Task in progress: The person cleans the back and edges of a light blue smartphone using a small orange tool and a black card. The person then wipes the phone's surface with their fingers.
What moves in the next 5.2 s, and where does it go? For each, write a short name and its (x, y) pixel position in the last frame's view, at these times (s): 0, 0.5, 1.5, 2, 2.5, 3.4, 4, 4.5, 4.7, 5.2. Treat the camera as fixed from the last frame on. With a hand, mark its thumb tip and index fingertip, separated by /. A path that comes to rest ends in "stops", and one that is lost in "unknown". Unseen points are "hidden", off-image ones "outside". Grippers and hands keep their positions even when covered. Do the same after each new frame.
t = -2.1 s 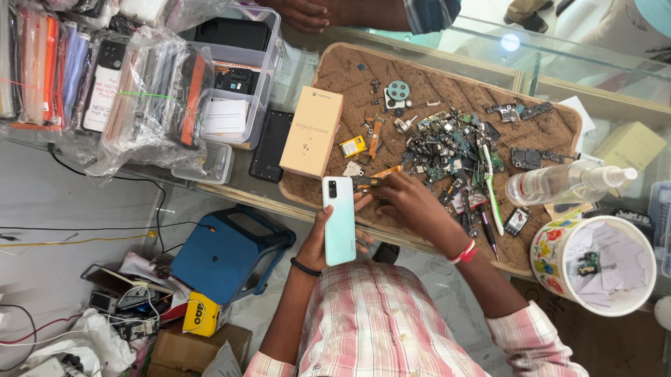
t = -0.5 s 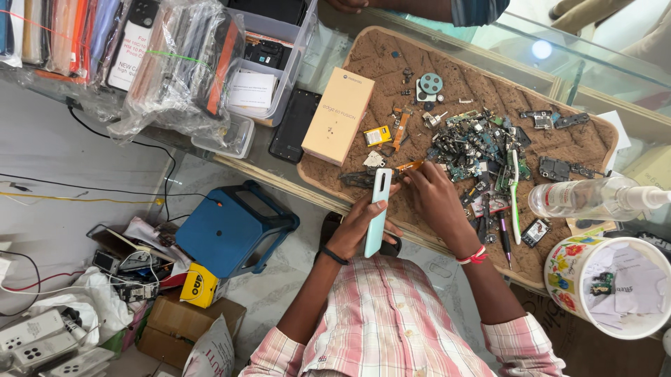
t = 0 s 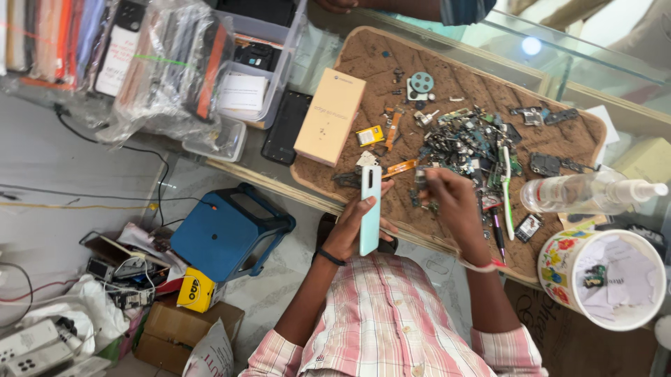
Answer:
light blue smartphone: (370, 210) (362, 204) (374, 207) (373, 216) (372, 207) (374, 205) (386, 218) stops
floral plastic tub: (604, 278) (604, 278) outside (658, 124) (651, 128) stops
clear spray bottle: (589, 194) (589, 194) (589, 194) (589, 194) (643, 190) (654, 186) stops
green and white toothbrush with pen: (506, 195) (506, 195) (506, 195) (506, 195) (506, 195) (506, 195) (501, 167) (533, 164) (525, 188) (523, 210)
small red and clear packet: (480, 193) (480, 193) (480, 193) (480, 193) (480, 193) (480, 193) (489, 187) (497, 182) (498, 193) (498, 193)
left hand: (369, 199)/(384, 183) (364, 193)/(382, 183) (380, 198)/(389, 182) (379, 207)/(387, 190) (379, 196)/(386, 181) (379, 195)/(386, 180) (394, 208)/(400, 197) stops
right hand: (429, 173)/(418, 177) (654, 262)/(650, 261) outside (649, 166)/outside (628, 186)/outside (664, 193)/outside (457, 217)/(456, 207) (505, 190)/(516, 177) (528, 187)/(546, 181) (508, 233)/(519, 230)

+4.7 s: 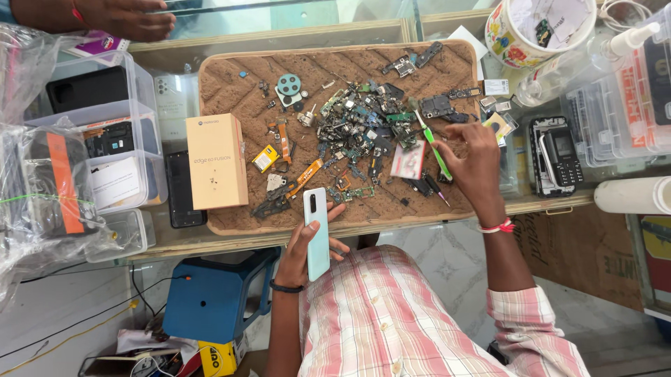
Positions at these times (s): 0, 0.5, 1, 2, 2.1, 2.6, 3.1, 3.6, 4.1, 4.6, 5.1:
light blue smartphone: (317, 234) (316, 232) (312, 233) (232, 288) (230, 285) (244, 265) (247, 257) (248, 254) (253, 253) (259, 241) (260, 235)
green and white toothbrush with pen: (433, 146) (445, 164) (475, 148) (183, 157) (183, 160) (179, 165) stops
pile of small phone parts: (362, 124) (362, 124) (362, 124) (362, 124) (362, 124) (362, 124) (379, 121) (378, 109) (381, 123) (383, 103) (378, 89)
small yellow battery: (265, 158) (265, 158) (265, 158) (265, 158) (265, 158) (265, 158) (265, 158) (311, 127) (360, 93) (354, 90) (387, 33)
brownish orange flex cable: (284, 142) (284, 142) (284, 142) (284, 142) (284, 142) (284, 142) (289, 117) (313, 102) (337, 87) (336, 70) (336, 70)
left hand: (312, 224)/(329, 205) (312, 221)/(328, 202) (308, 222)/(325, 202) (222, 290)/(240, 247) (220, 287)/(239, 246) (231, 261)/(248, 230) (231, 252)/(246, 224) (234, 248)/(246, 222) (244, 246)/(251, 217) (243, 234)/(261, 208) (244, 227)/(261, 204)
right hand: (435, 144)/(447, 130) (441, 192)/(450, 184) (470, 168)/(481, 160) (178, 178)/(203, 182) (174, 181)/(198, 184) (261, 233)/(248, 216) (308, 127)/(304, 107) (291, 144)/(292, 133) (343, 104)/(344, 87) (340, 143)/(344, 132) (326, 198)/(316, 176)

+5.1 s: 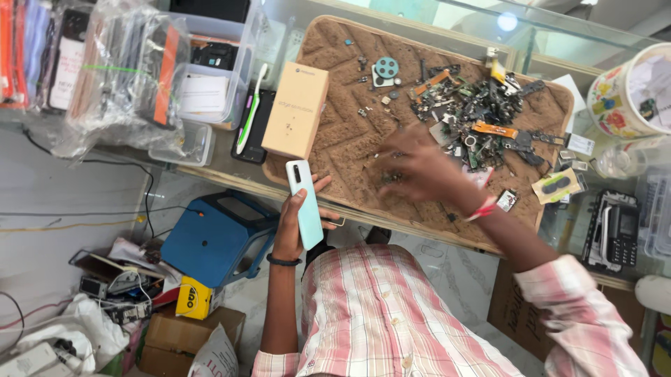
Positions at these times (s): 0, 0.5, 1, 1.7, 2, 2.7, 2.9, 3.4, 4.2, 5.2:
pile of small phone parts: (472, 112) (477, 105) (484, 113) (483, 98) (489, 105) (494, 100) (488, 98) (496, 98) (498, 95) (490, 105)
right hand: (383, 193)/(380, 170) (439, 156)/(440, 143) (400, 192)/(398, 176) (476, 159)/(480, 150) (448, 183)/(440, 175) (444, 159)/(441, 147) (499, 144)/(495, 134) (463, 174)/(462, 165) (443, 203)/(446, 166) (398, 175)/(395, 144)

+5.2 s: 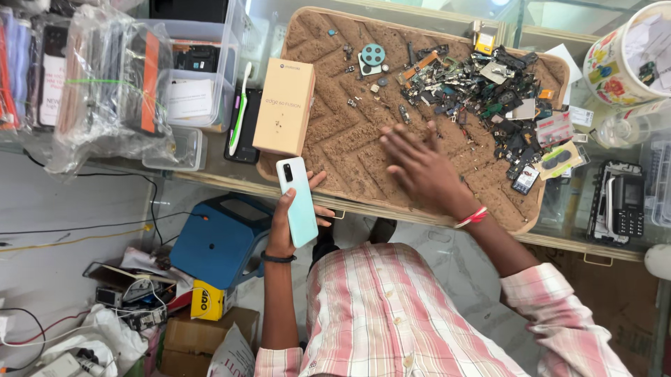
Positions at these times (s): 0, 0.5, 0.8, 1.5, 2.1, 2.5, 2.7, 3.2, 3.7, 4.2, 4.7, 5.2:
light blue smartphone: (298, 201) (302, 206) (299, 208) (297, 207) (302, 204) (329, 184) (338, 177) (366, 164) (370, 153) (382, 156) (351, 163) (371, 156)
pile of small phone parts: (477, 90) (477, 90) (483, 91) (487, 94) (487, 94) (487, 94) (489, 92) (496, 98) stops
small black and white phone module: (525, 179) (525, 179) (525, 179) (525, 179) (525, 179) (525, 179) (547, 174) (545, 193) stops
left hand: (289, 192)/(310, 173) (293, 194)/(314, 175) (291, 195)/(312, 177) (289, 192)/(310, 176) (298, 196)/(318, 173) (327, 174)/(351, 152) (331, 165)/(361, 147) (336, 143)/(385, 131) (338, 136)/(379, 126) (344, 138)/(407, 123) (325, 152)/(355, 139) (374, 152)/(358, 148)
right hand: (391, 171)/(386, 140) (385, 165)/(381, 136) (451, 132)/(455, 108) (426, 175)/(422, 150) (456, 203)/(455, 171) (440, 221)/(443, 186) (475, 192)/(479, 161) (476, 209)/(480, 178) (456, 222)/(448, 200) (487, 186)/(489, 179) (518, 178)/(523, 163) (479, 177)/(480, 173)

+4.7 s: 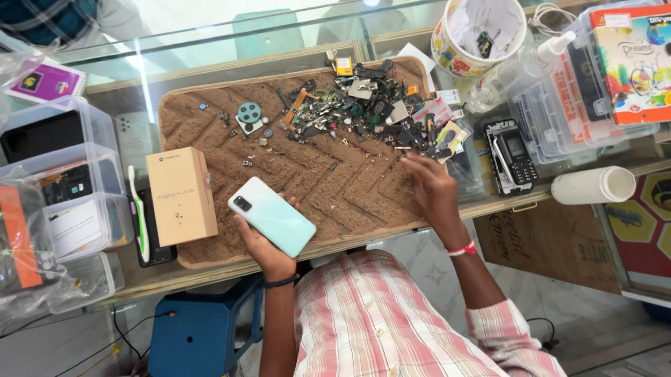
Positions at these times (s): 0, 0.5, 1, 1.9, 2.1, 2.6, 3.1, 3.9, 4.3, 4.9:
light blue smartphone: (273, 217) (285, 206) (321, 212) stops
blue plastic stool: (199, 333) (199, 333) (199, 333) (199, 333) (199, 333) (170, 371) (165, 360) (261, 354) stops
left hand: (238, 220)/(265, 195) (284, 201)/(272, 202) (334, 248)/(315, 228) (244, 316)/(247, 308) (250, 318)/(253, 315) (196, 331)/(198, 330) (202, 336)/(210, 340) outside outside outside
right hand: (411, 173)/(407, 160) (377, 187)/(376, 183) (322, 220)/(309, 192) (316, 313)/(320, 313) (274, 319)/(285, 326) (256, 329)/(251, 337) (285, 333)/(280, 351) (338, 353)/(337, 360) (394, 370)/(389, 375) outside

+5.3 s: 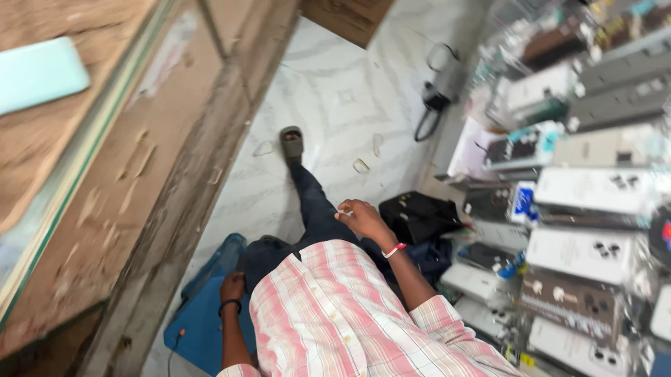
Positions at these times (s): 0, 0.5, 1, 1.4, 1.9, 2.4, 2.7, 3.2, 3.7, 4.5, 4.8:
light blue smartphone: (37, 75) (37, 75) (37, 75) (37, 75) (37, 75) (37, 75) (49, 107) (83, 96) (113, 70) (164, 9) (165, 15)
left hand: (251, 246)/(249, 252) (314, 220)/(307, 220) (306, 201)/(303, 197) (269, 162)/(268, 155) (212, 94)/(202, 78) (120, 103)/(47, 93) (90, 98)/(54, 99) (62, 106)/(52, 95) (6, 103)/(26, 80) outside outside
right hand: (336, 215)/(341, 210) (366, 240)/(371, 232) (357, 209)/(359, 196) (285, 80)/(283, 67) outside outside outside (125, 114)/(64, 45) (143, 110)/(81, 31) (177, 59)/outside (181, 62)/outside

